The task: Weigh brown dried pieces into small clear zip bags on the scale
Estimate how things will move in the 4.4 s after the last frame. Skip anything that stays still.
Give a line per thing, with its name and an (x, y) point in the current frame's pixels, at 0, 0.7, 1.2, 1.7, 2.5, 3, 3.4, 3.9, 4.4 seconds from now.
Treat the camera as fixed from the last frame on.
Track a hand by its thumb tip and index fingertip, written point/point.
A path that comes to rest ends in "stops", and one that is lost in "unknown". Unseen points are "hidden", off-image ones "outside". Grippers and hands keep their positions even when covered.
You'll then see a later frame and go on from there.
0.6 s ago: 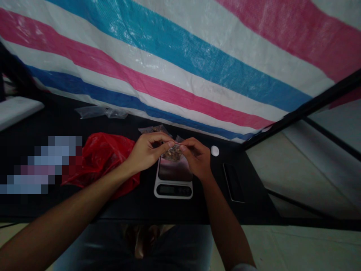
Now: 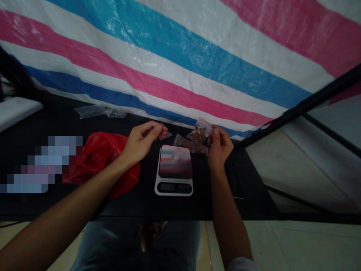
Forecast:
red plastic bag: (103, 157) (103, 157) (103, 157) (111, 161) (115, 157) (117, 154) (127, 169) (132, 167) (132, 166)
left hand: (166, 126)/(167, 132) (168, 130)/(169, 136) (163, 129)/(165, 132) (93, 167)/(80, 145) (94, 161)/(94, 156) (76, 185)/(92, 173) (89, 199)/(89, 204) (115, 189)/(98, 194) (120, 180)/(122, 165)
right hand: (214, 130)/(208, 127) (190, 185)/(195, 161) (189, 185)/(194, 163) (165, 199)/(159, 186) (140, 186)/(132, 176) (145, 168)/(141, 170) (161, 170)/(149, 175) (158, 175)/(150, 174) (151, 161)/(147, 157)

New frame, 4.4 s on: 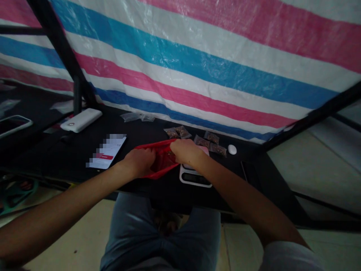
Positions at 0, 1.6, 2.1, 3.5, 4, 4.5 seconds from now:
red plastic bag: (161, 159) (161, 159) (155, 155) (154, 158) (154, 156) (155, 154)
left hand: (154, 167)/(154, 157) (157, 150)/(168, 149) (146, 164)/(146, 163) (148, 147)/(143, 131) (149, 146)/(151, 139) (148, 146)/(157, 131)
right hand: (177, 154)/(173, 152) (173, 142)/(169, 143) (166, 159)/(160, 159) (167, 153)/(161, 155) (164, 157)/(161, 154) (162, 158)/(161, 154)

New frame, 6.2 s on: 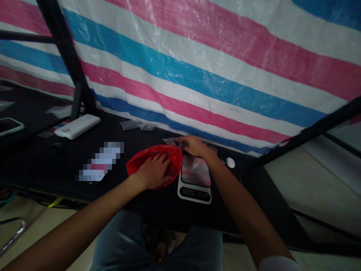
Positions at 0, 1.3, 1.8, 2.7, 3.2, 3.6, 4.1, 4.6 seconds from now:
red plastic bag: (152, 162) hidden (176, 169) stops
small clear zip bag: (182, 143) (189, 137) (186, 159) (178, 181) (178, 175) (163, 152) (163, 155) (163, 156)
right hand: (185, 146)/(179, 142) (192, 135)/(192, 138) (185, 160)/(185, 163) (183, 179)/(182, 184) (184, 173)/(185, 177) (217, 164)/(213, 171) (227, 179)/(222, 188) (224, 181)/(219, 190)

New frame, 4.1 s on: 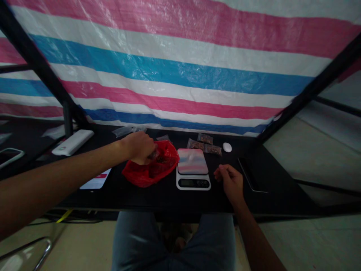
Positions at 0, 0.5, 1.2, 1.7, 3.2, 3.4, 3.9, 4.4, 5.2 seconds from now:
small clear zip bag: (153, 154) (153, 154) (154, 156) hidden (180, 136) stops
small clear zip bag: (163, 138) (163, 138) (163, 138) (163, 138) (165, 138) (163, 134) (172, 164) (175, 182) (159, 167)
right hand: (219, 163)/(217, 173) (217, 166)/(215, 175) (217, 167)/(215, 177) (216, 167)/(214, 177) (216, 165)/(214, 175) (217, 165)/(214, 175) (191, 171)/(192, 183) (176, 183)/(177, 193) (179, 169)/(179, 180)

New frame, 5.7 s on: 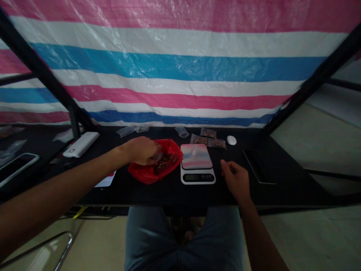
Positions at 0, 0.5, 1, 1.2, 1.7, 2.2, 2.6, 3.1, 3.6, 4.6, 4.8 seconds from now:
small clear zip bag: (158, 154) (157, 155) (157, 154) (160, 150) (159, 152) (159, 139) (183, 133) (179, 136) (175, 139) stops
small clear zip bag: (199, 139) (199, 139) (199, 139) (199, 139) (199, 139) (199, 139) (199, 139) (200, 139) (181, 121) (181, 209) (182, 192)
left hand: (156, 161)/(157, 153) (156, 157)/(155, 151) (153, 157)/(156, 149) (155, 152)/(156, 148) (156, 160)/(156, 152) (163, 144)/(170, 144) (185, 136)/(187, 130) (195, 139)/(193, 141) (174, 118)/(175, 123) (187, 204)/(180, 205) (180, 188)/(174, 194)
right hand: (222, 158)/(224, 173) (224, 159)/(224, 172) (224, 160)/(223, 172) (223, 159)/(222, 171) (222, 159)/(221, 172) (221, 159)/(221, 172) (222, 158)/(221, 171) (223, 158)/(222, 171) (231, 164)/(225, 174) (184, 198)/(187, 209) (188, 196)/(191, 205)

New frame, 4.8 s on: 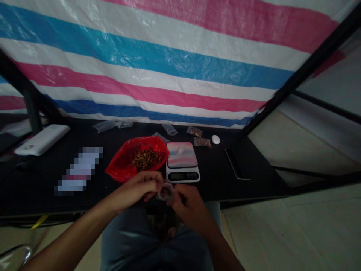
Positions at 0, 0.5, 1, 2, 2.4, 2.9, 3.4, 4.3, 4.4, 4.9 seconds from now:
small clear zip bag: (166, 193) (162, 183) (139, 154) (140, 150) (143, 152) (139, 149) (152, 142) (169, 132) stops
left hand: (165, 188)/(158, 195) (168, 189)/(169, 181) (136, 158)/(138, 149) (140, 149)/(133, 146) (140, 152)/(136, 148) (137, 150)/(139, 152) unknown
right hand: (172, 196)/(175, 205) (178, 183)/(176, 198) (212, 164)/(208, 177) (207, 167)/(206, 180) (207, 167)/(206, 180) (207, 167)/(206, 180) (206, 167)/(206, 180) (208, 163)/(206, 162) (208, 157)/(206, 154) (201, 145)/(201, 139)

